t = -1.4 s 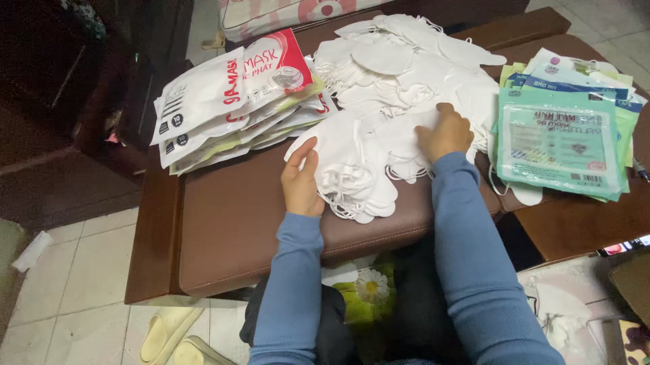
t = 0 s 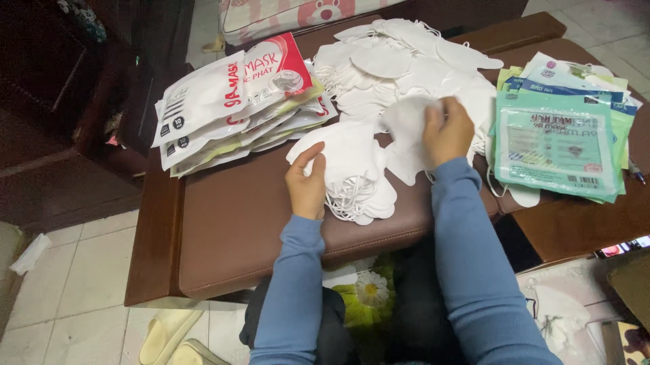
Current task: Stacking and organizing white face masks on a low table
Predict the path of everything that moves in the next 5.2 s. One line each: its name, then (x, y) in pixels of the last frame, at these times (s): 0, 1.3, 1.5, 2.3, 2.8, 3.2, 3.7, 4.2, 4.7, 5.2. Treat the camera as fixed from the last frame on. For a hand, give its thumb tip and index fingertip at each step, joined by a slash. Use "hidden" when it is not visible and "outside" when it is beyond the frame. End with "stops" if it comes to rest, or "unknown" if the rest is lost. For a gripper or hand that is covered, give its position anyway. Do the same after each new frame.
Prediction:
stack of white face masks: (337, 160) (309, 152) (305, 151) (332, 166) (327, 165) (323, 165) (343, 187) (335, 183) (331, 169) (326, 169)
small bunch of white face masks: (374, 201) (354, 199) (360, 176) (426, 100) (428, 111) stops
left hand: (323, 156)/(321, 143) (279, 145)/(283, 145) (272, 151)/(276, 148) (309, 158)/(298, 134) (311, 158)/(311, 144) (308, 159)/(308, 146) (341, 160)/(336, 151) (312, 164)/(304, 149) (290, 147)/(309, 149) (293, 147)/(297, 137)
right hand: (433, 108)/(438, 104) (339, 173)/(349, 140) (348, 160)/(364, 126) (419, 109)/(420, 103) (384, 166)/(385, 155) (383, 145)/(385, 131) (343, 151)/(344, 139) (342, 176)/(337, 152) (332, 199)/(336, 143) (336, 183)/(340, 151)

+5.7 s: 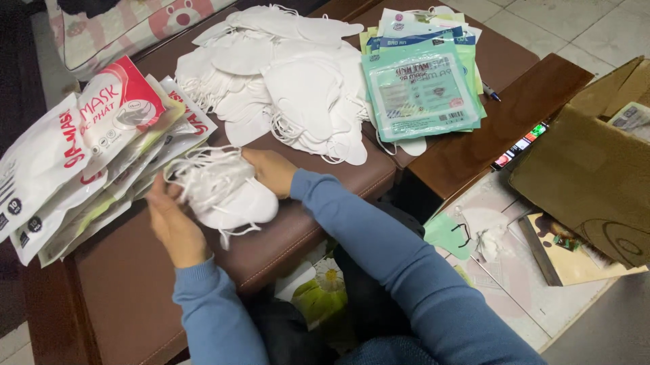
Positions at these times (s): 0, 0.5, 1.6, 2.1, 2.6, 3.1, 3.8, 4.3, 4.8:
stack of white face masks: (223, 191) (225, 192) (219, 193) (203, 192) (200, 190) stops
left hand: (150, 193)/(162, 174) (158, 193)/(172, 175) (208, 189)/(185, 178) (185, 189)/(179, 178) (186, 184)/(183, 174) (183, 182)/(182, 168) stops
right hand: (234, 183)/(235, 165) (231, 183)/(233, 166) (237, 162)/(224, 146) (236, 182)/(223, 156) (240, 210)/(217, 174) (231, 187)/(219, 150) (236, 197)/(226, 177) (228, 183)/(219, 139) (231, 189)/(222, 166)

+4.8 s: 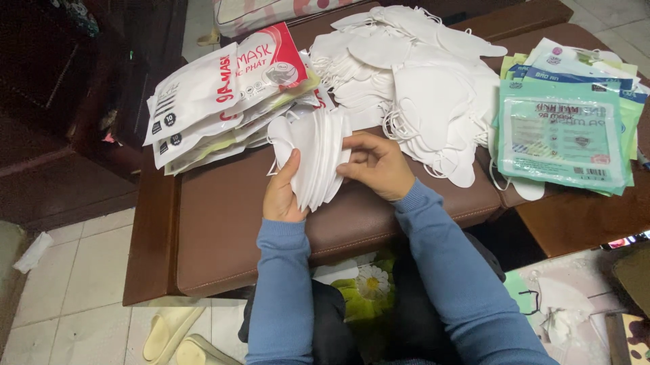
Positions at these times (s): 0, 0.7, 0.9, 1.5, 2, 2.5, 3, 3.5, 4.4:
right hand: (339, 167)/(339, 143) (346, 156)/(342, 139) (345, 156)/(344, 134) (334, 181)/(338, 141) (340, 167)/(345, 119) (339, 162)/(339, 145) (339, 161)/(346, 118) (342, 157)/(341, 138) (341, 158)/(345, 126)

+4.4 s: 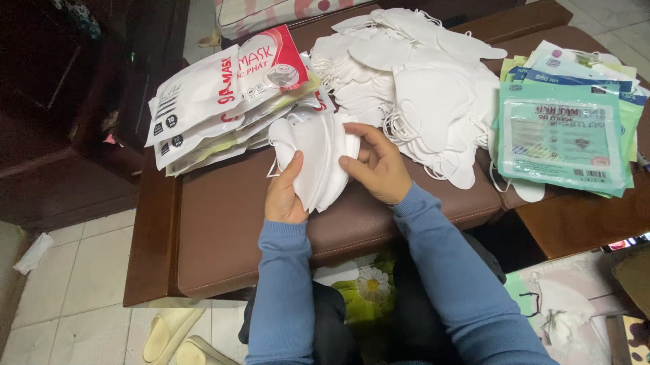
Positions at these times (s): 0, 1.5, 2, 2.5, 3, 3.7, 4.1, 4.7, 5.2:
stack of white face masks: (317, 158) (320, 158) (359, 96) (404, 98) (433, 86) (401, 125) (353, 150) (387, 197) (359, 148)
single white face mask: hidden hidden (340, 161) (353, 156) (339, 148) stops
teal plastic mask pouch: (561, 138) (561, 138) (561, 138) (561, 138) (571, 135) (554, 174) (539, 170) (365, 194) (267, 207)
left hand: (306, 149)/(304, 138) (306, 148)/(298, 138) (329, 170)/(315, 150) (353, 163)/(325, 141) (511, 184)/(533, 149) (324, 164)/(337, 163) (386, 195)/(373, 161) (323, 199)/(326, 186) (209, 224)/(208, 197)
right hand: (342, 159)/(346, 128) (345, 152)/(350, 119) (382, 141)/(367, 115) (430, 109)/(452, 89) (466, 101)/(482, 88) (453, 130)/(471, 96) (404, 153)/(420, 114) (443, 200)/(468, 156) (390, 150)/(407, 124)

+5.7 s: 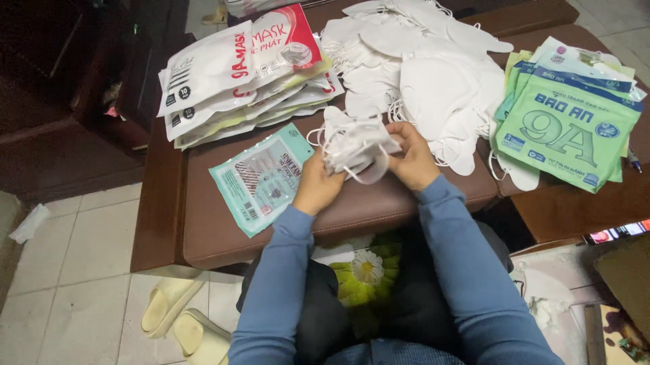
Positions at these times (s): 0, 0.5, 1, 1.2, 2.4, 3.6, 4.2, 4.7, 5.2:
stack of white face masks: (355, 145) (361, 156) (359, 148) (400, 119) (379, 159) stops
teal plastic mask pouch: (262, 179) (262, 179) (262, 179) (262, 179) (261, 180) (272, 164) (281, 167) (282, 175) (287, 174)
left hand: (352, 171)/(345, 143) (364, 181)/(348, 144) (367, 173)/(356, 161) (327, 155)/(318, 139) (309, 161)/(285, 136) (277, 179)/(278, 163) (309, 190)/(313, 176) (327, 190)/(328, 174) (320, 183)/(323, 169)
right hand: (372, 157)/(385, 129) (370, 169)/(375, 146) (357, 158)/(367, 144) (399, 129)/(408, 121) (385, 154)/(393, 134) (326, 202)/(300, 188) (311, 213)/(304, 203) (302, 219)/(297, 207) (302, 217)/(299, 205)

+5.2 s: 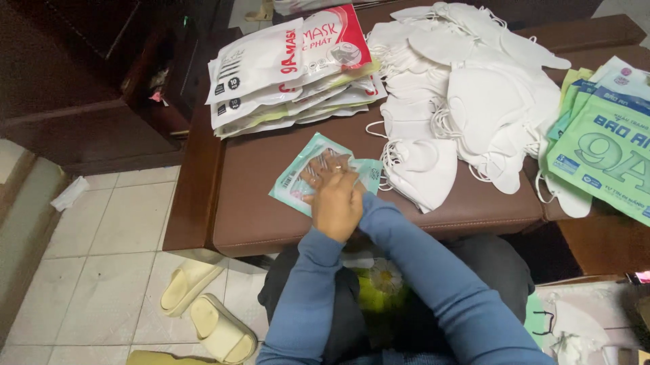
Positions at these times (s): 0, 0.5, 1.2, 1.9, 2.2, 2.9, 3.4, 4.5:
stack of white face masks: (420, 170) (420, 170) (415, 173) (381, 174) (374, 184) (354, 187) (338, 187) (331, 180)
teal plastic mask pouch: (320, 174) (308, 180) (308, 180) (300, 181) (303, 181) (316, 181) (316, 182) (328, 178)
left hand: (352, 187)/(356, 173) (334, 185)/(338, 170) (336, 187)/(339, 171) (343, 186)/(340, 164) (341, 186)/(335, 158) (367, 192)/(371, 161) (369, 192)/(378, 161) (390, 196)/(402, 161)
right hand: (326, 218)/(325, 206) (410, 162)/(409, 152) (418, 179)/(465, 143) (390, 166)/(402, 152) (381, 180)/(387, 160) (367, 191)/(374, 183) (370, 190)/(368, 198) (362, 177)/(361, 172)

